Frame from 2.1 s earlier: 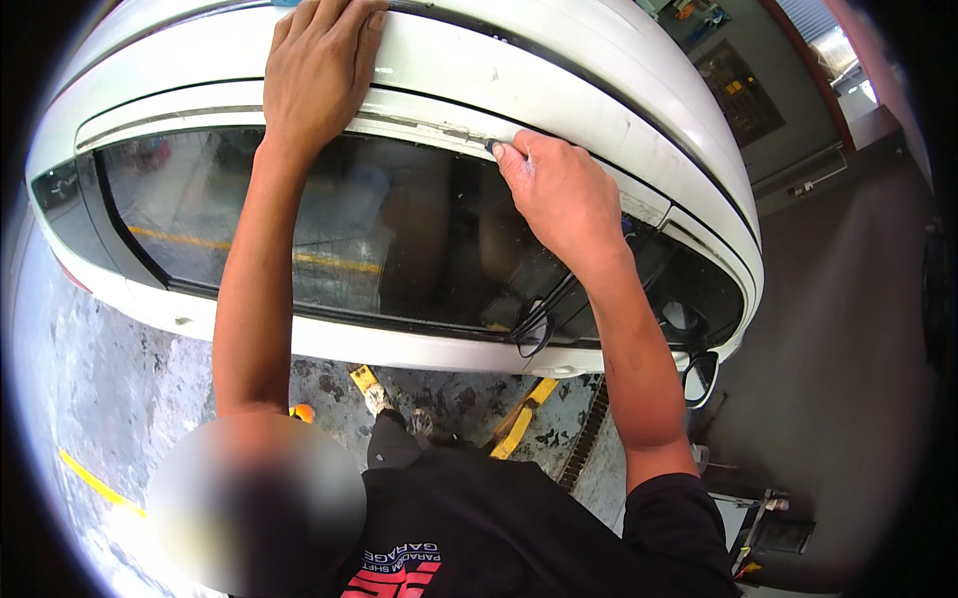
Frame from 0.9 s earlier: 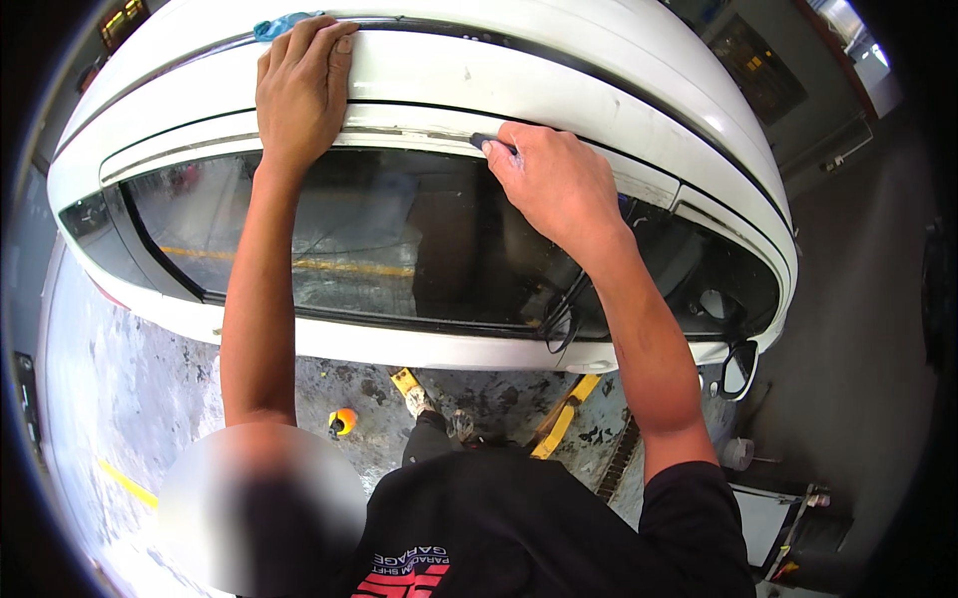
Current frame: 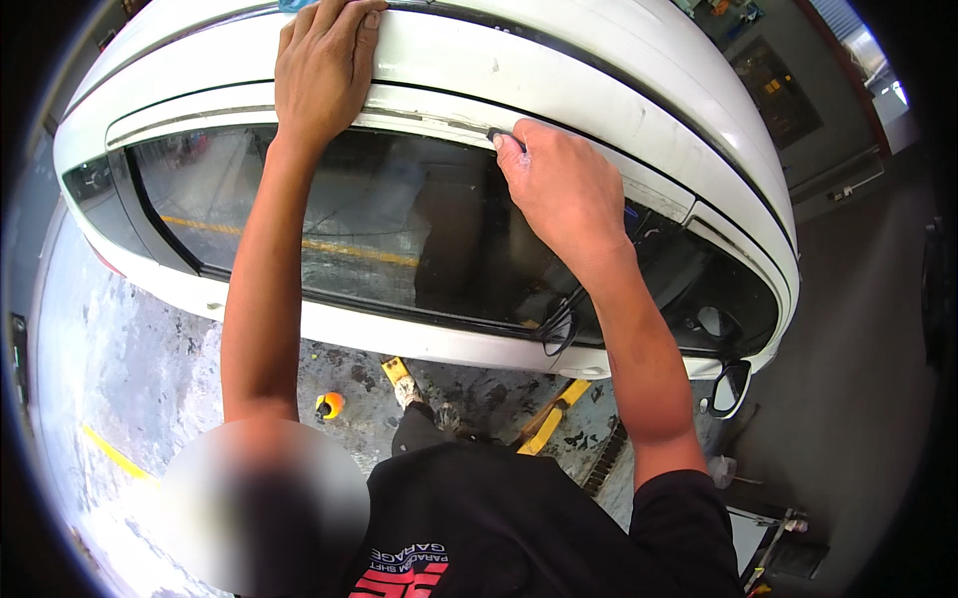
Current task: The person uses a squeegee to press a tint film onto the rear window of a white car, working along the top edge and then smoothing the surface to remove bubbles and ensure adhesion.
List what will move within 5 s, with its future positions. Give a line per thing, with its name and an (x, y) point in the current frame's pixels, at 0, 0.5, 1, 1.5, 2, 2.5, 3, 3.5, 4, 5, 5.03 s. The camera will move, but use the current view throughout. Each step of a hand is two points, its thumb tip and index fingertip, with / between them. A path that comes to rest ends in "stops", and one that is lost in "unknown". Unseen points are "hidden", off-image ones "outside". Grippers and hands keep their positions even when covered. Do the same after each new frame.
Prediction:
small dark blue plastic scraper: (498, 135) (520, 140) (455, 126) (496, 133) (520, 133) (489, 133) (504, 132) (460, 136) (455, 137) (446, 138) (477, 130)
right hand: (506, 143)/(523, 163) (523, 147)/(538, 164) (461, 136)/(481, 154) (508, 137)/(524, 159) (517, 137)/(531, 156) (486, 135)/(504, 154) (511, 136)/(528, 158) (457, 141)/(478, 164) (433, 138)/(456, 157) (459, 139)/(480, 159) (476, 137)/(494, 158)

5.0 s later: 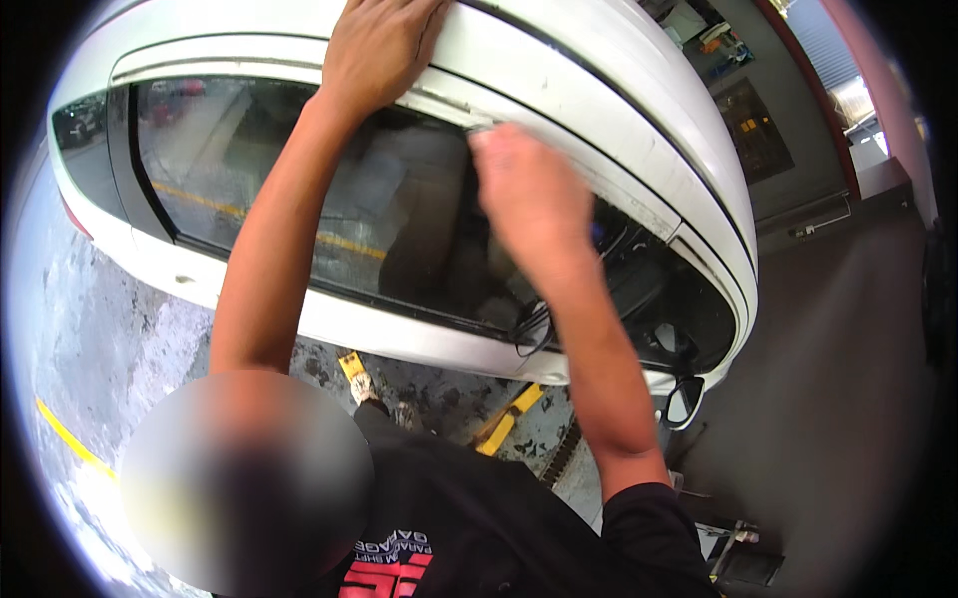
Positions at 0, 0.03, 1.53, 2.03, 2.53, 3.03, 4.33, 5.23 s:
small dark blue plastic scraper: (479, 132) (511, 129) hidden hidden hidden hidden (476, 305) (474, 122)
left hand: (438, 9)/outside (433, 10)/outside (434, 6)/outside (436, 13)/outside (432, 6)/outside (435, 7)/outside (491, 118)/(462, 1) (448, 61)/(461, 5)
right hand: (495, 135)/(506, 157) (512, 136)/(519, 158) (464, 120)/(474, 143) (505, 127)/(515, 152) (503, 120)/(508, 138) (517, 116)/(525, 141) (468, 312)/(465, 288) (489, 130)/(501, 153)

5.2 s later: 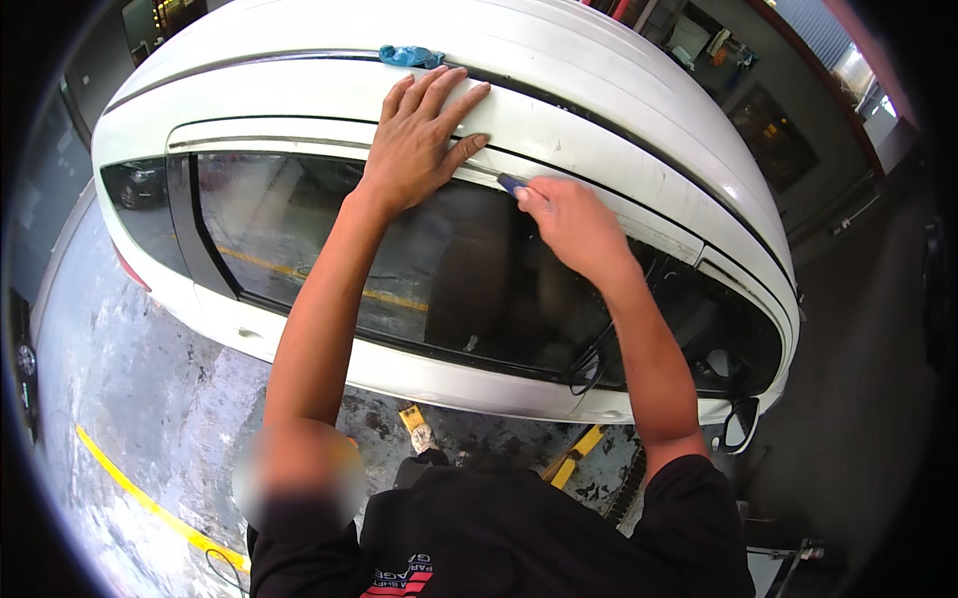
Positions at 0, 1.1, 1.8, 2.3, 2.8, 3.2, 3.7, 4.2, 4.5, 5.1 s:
left hand: (484, 134)/(485, 84) (352, 60)/(351, 51) (344, 61)/(345, 50) (345, 63)/(344, 60) (339, 64)/(337, 58) stops
right hand: (525, 190)/(539, 208) (537, 189)/(552, 207) (532, 179)/(551, 202) (508, 179)/(524, 194) (500, 177)/(517, 192) (520, 189)/(539, 210) (517, 176)/(534, 194) (511, 174)/(529, 192) stops

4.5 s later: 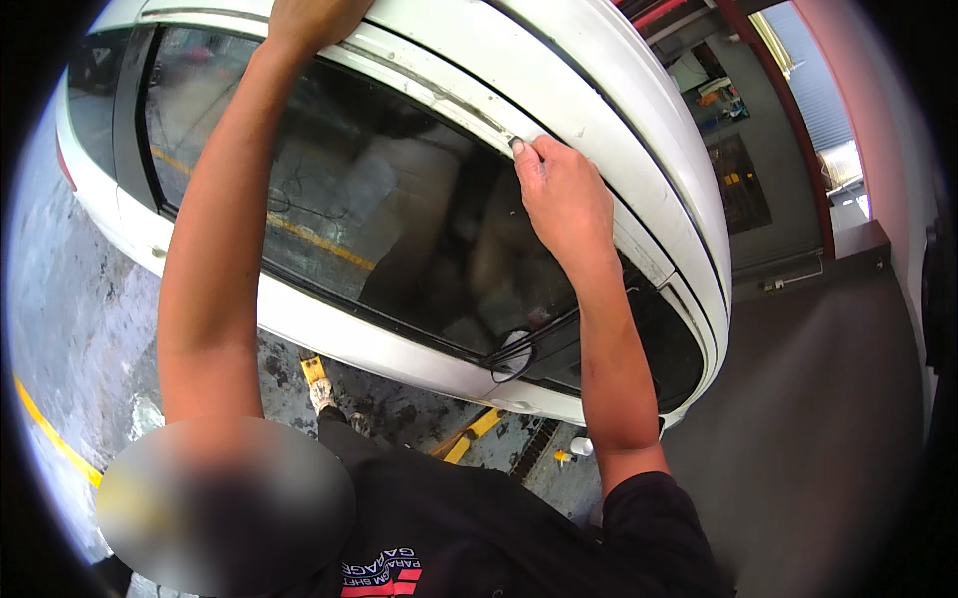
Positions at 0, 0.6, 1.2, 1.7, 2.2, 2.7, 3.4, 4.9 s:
small dark blue plastic scraper: (516, 144) (514, 142) (504, 122) (489, 123) (494, 124) (514, 140) hidden (459, 257)
left hand: outside outside outside outside outside outside outside (444, 104)/(445, 101)
right hand: (515, 136)/(526, 159) (512, 136)/(522, 162) (515, 134)/(523, 156) (498, 126)/(506, 154) (501, 124)/(508, 154) (522, 134)/(519, 161) (484, 127)/(490, 148) (461, 266)/(443, 250)

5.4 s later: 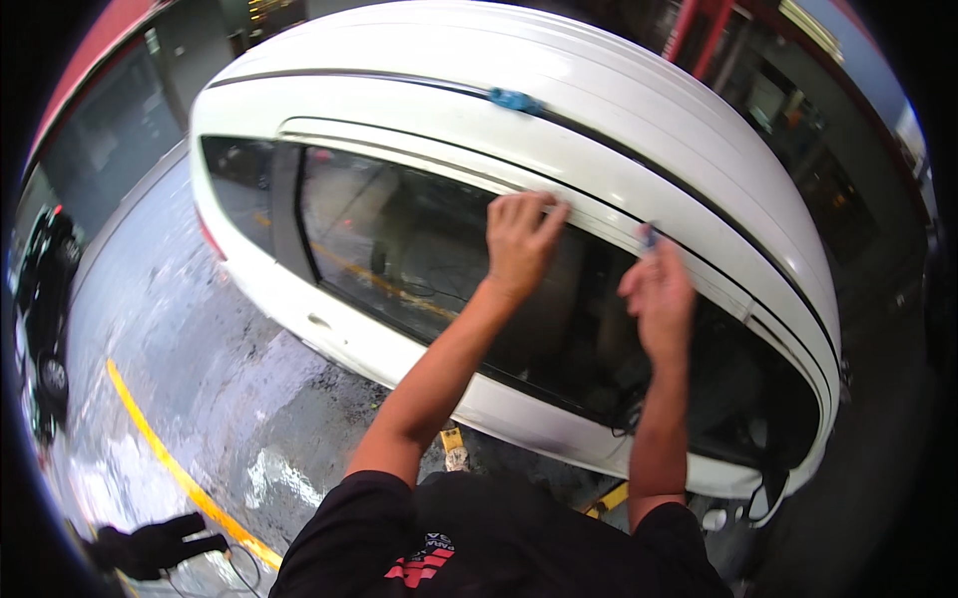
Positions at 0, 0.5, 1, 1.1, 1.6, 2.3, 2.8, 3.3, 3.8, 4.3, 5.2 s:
small dark blue plastic scraper: (651, 236) (696, 120) (687, 126) (686, 126) (682, 123) (680, 122) (677, 121) (675, 121) (674, 119) stops
left hand: (553, 219)/(563, 204) (552, 215)/(557, 204) (557, 214)/(557, 202) (556, 213)/(559, 202) (550, 214)/(552, 202) (548, 209)/(545, 195) (543, 206)/(540, 198) (540, 205)/(537, 197) (542, 205)/(539, 201) (537, 209)/(528, 205) (499, 169)/(486, 159)
right hand: (645, 251)/(632, 239) (692, 131)/(699, 123) (686, 134)/(690, 134) (686, 135)/(689, 136) (680, 132)/(685, 131) (679, 131)/(682, 138) (675, 130)/(677, 140) (674, 130)/(674, 139) (672, 128)/(672, 136) (674, 128)/(675, 138) (681, 129)/(682, 130)

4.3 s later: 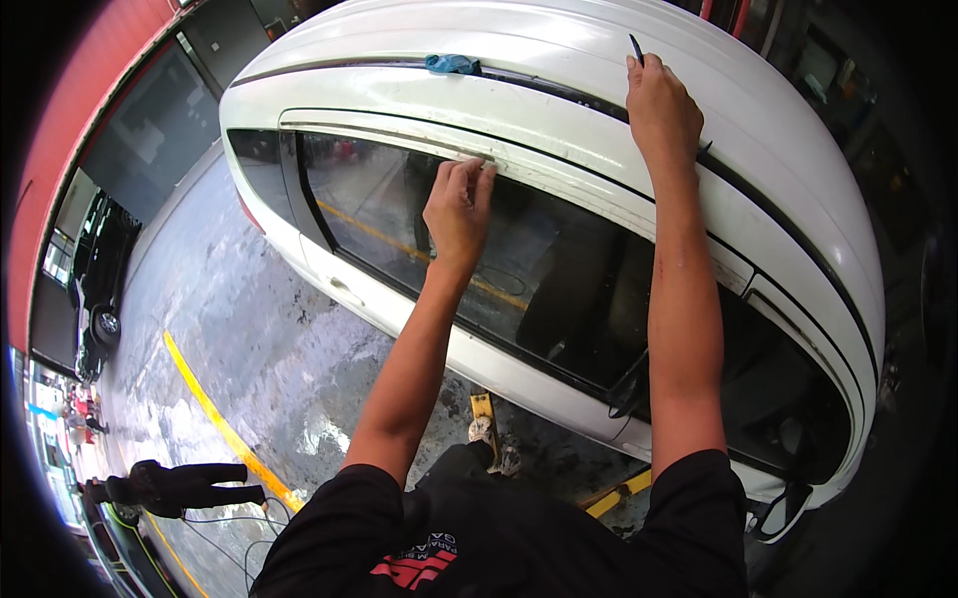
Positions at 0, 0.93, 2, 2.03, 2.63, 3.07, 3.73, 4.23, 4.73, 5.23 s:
small dark blue plastic scraper: (638, 51) (639, 47) (520, 172) (519, 171) (490, 171) (519, 164) (518, 164) (521, 158) (522, 161) (509, 156)
left hand: (484, 168)/(476, 165) (434, 133)/(428, 126) (404, 70)/(400, 63) (403, 71)/(400, 63) (407, 70)/(404, 60) (406, 69)/(402, 59) (395, 71)/(393, 65) stops
right hand: (631, 61)/(643, 76) (638, 62)/(649, 65) (522, 179)/(543, 192) (521, 179)/(541, 192) (488, 174)/(514, 186) (515, 166)/(540, 183) (520, 172)/(543, 187) (518, 160)/(543, 180) (512, 156)/(543, 174) (501, 154)/(534, 169)

